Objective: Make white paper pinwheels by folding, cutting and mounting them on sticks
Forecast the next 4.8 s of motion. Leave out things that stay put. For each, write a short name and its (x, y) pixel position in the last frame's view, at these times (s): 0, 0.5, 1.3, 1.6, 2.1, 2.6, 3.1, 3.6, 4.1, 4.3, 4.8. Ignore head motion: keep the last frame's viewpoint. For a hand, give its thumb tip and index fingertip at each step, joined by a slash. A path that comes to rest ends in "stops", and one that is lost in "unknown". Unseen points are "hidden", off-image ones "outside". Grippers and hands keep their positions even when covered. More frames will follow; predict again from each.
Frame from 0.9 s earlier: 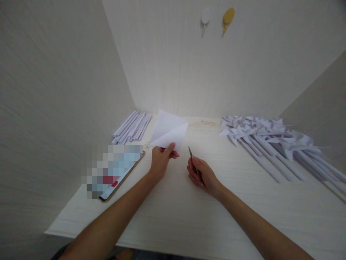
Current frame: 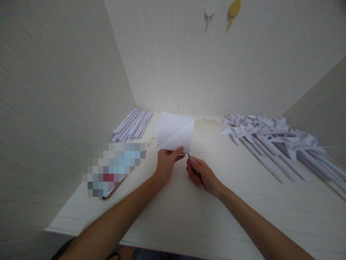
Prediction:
creased white paper square: (176, 132) (177, 133) (179, 132) (179, 132) (178, 132) (181, 134) (182, 134) (185, 136) (186, 138) stops
left hand: (185, 147)/(184, 147) (186, 148)/(185, 148) (187, 148)/(187, 149) (187, 148)/(187, 149) (187, 149)/(187, 149) (188, 151)/(187, 149) (189, 152)/(187, 150) (191, 155)/(190, 155) (193, 156)/(191, 156) (193, 156)/(191, 157) (194, 156)/(190, 165)

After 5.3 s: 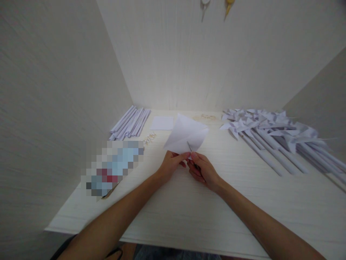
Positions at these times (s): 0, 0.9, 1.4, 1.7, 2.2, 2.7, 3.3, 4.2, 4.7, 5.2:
creased white paper square: (186, 135) (167, 123) (169, 127) (172, 128) (174, 129) (175, 130) (175, 129) (175, 131) (179, 132) (181, 134)
left hand: (193, 153)/(191, 157) (166, 133)/(162, 142) (179, 139)/(179, 148) (182, 142)/(183, 146) (184, 144)/(185, 147) (184, 144)/(185, 147) (184, 145)/(185, 149) (180, 141)/(178, 141) (183, 144)/(182, 141) (184, 146)/(183, 140)

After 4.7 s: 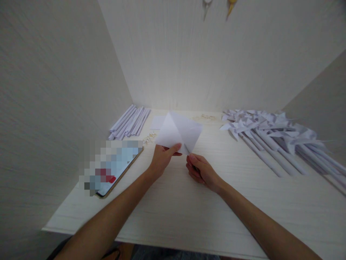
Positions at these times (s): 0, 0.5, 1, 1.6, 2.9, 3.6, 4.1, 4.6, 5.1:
creased white paper square: (179, 132) (181, 134) (180, 135) (179, 134) (184, 138) (183, 138) (169, 131) (177, 135) (172, 138)
small thread snips: (192, 159) (192, 159) (193, 158) (192, 158) (193, 158) (193, 158) (194, 154) (201, 151) (197, 152)
left hand: (183, 144)/(182, 141) (184, 146)/(183, 140) (184, 146)/(183, 142) (181, 143)/(179, 140) (184, 147)/(183, 144) (184, 147)/(182, 143) (172, 138)/(171, 138) (179, 143)/(177, 147) (185, 148)/(182, 152)
right hand: (188, 154)/(193, 167) (189, 153)/(194, 167) (188, 153)/(192, 166) (188, 154)/(194, 167) (190, 153)/(191, 167) (189, 153)/(192, 167) (189, 153)/(191, 161) (189, 152)/(192, 156) (185, 155)/(188, 159)

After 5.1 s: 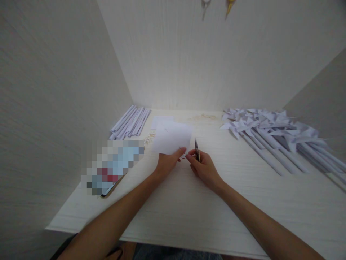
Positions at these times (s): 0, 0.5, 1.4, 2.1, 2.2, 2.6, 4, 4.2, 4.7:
creased white paper square: (172, 138) (171, 138) (174, 141) (173, 140) (173, 140) (174, 141) (166, 134) stops
small thread snips: (197, 151) (199, 150) (198, 151) (199, 150) (200, 151) (201, 150) (190, 163) stops
left hand: (185, 148)/(182, 152) (185, 147)/(182, 150) (187, 150)/(183, 152) (187, 149)/(184, 149) (188, 149)/(184, 149) (187, 149)/(185, 150) (180, 141)/(179, 143) stops
right hand: (185, 155)/(188, 159) (187, 154)/(189, 156) (185, 155)/(189, 158) (186, 152)/(189, 157) (187, 152)/(189, 157) (188, 151)/(192, 157) (185, 156)/(186, 167) stops

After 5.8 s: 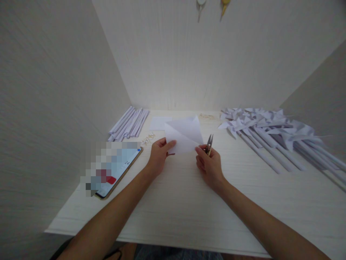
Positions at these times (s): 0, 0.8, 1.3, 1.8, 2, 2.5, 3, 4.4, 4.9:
creased white paper square: (184, 135) (180, 140) (175, 139) (171, 138) (171, 135) (175, 135) (175, 136) (163, 137) (163, 137)
small thread snips: (209, 147) (212, 144) (195, 152) (197, 152) (197, 151) (198, 150) (198, 150) (187, 162) (187, 162)
left hand: (177, 141)/(176, 141) (186, 149)/(181, 148) (185, 148)/(181, 149) (183, 146)/(179, 146) (183, 146)/(179, 146) (186, 148)/(181, 148) (186, 148)/(182, 146) (177, 140)/(176, 142) (178, 140)/(177, 142)
right hand: (195, 147)/(200, 150) (197, 144)/(201, 148) (184, 154)/(188, 160) (183, 155)/(185, 157) (184, 155)/(185, 157) (186, 153)/(188, 156) (186, 152)/(187, 157) (183, 155)/(183, 165) (182, 154)/(185, 166)

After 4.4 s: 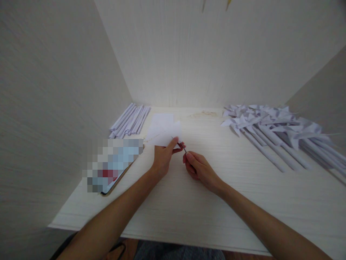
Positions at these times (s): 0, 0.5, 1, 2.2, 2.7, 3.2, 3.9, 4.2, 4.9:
creased white paper square: (164, 134) (164, 134) (162, 133) (186, 142) (180, 136) (176, 133) (179, 134) (180, 139) (165, 130)
small thread snips: (189, 160) (190, 160) (189, 157) (221, 142) (196, 151) (199, 151) (201, 149) (202, 150) (190, 157)
left hand: (180, 138)/(178, 139) (180, 138)/(179, 139) (177, 136)/(176, 137) (191, 149)/(188, 148) (189, 146)/(186, 147) (187, 144)/(184, 143) (190, 147)/(186, 145) (191, 147)/(188, 146) (178, 137)/(179, 139)
right hand: (185, 152)/(185, 163) (185, 152)/(187, 163) (184, 153)/(185, 162) (205, 141)/(211, 146) (186, 153)/(192, 161) (186, 153)/(187, 156) (188, 151)/(192, 158) (189, 150)/(194, 158) (185, 153)/(183, 161)

